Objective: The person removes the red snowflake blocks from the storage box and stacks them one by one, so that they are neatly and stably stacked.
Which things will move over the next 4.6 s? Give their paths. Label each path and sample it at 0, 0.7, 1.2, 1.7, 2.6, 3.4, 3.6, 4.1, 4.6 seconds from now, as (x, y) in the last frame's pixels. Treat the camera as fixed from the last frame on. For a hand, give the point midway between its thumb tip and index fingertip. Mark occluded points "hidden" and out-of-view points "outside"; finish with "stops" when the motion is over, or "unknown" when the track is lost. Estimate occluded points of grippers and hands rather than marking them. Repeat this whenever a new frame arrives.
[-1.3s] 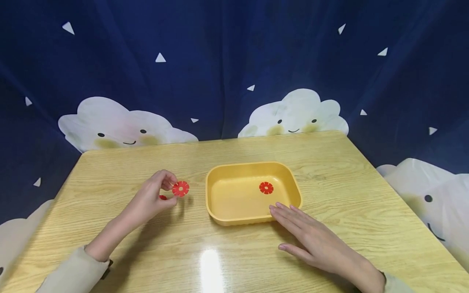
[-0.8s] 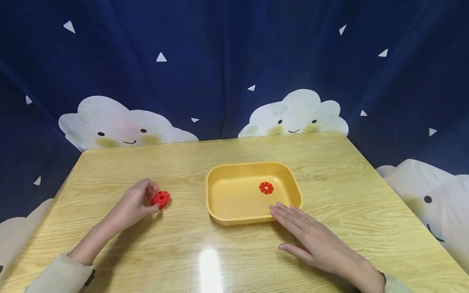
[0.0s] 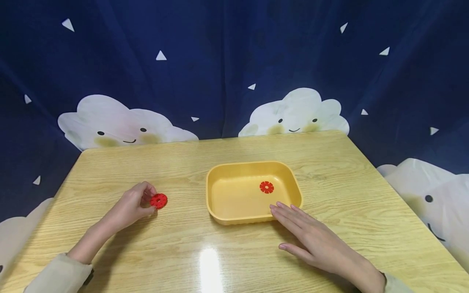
left hand: (159, 202) (182, 189) (225, 180) (255, 180) (268, 188) (269, 189) (269, 190) (266, 189) (260, 184)

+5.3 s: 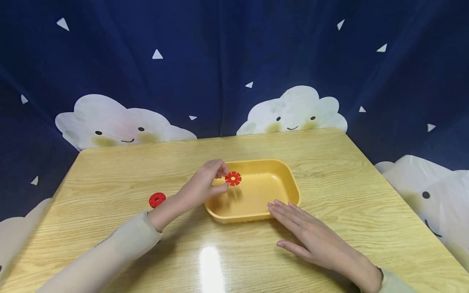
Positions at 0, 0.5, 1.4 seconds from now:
red snowflake block: (233, 178) (196, 181) (157, 198)
left hand: (229, 180) (192, 184) (154, 200)

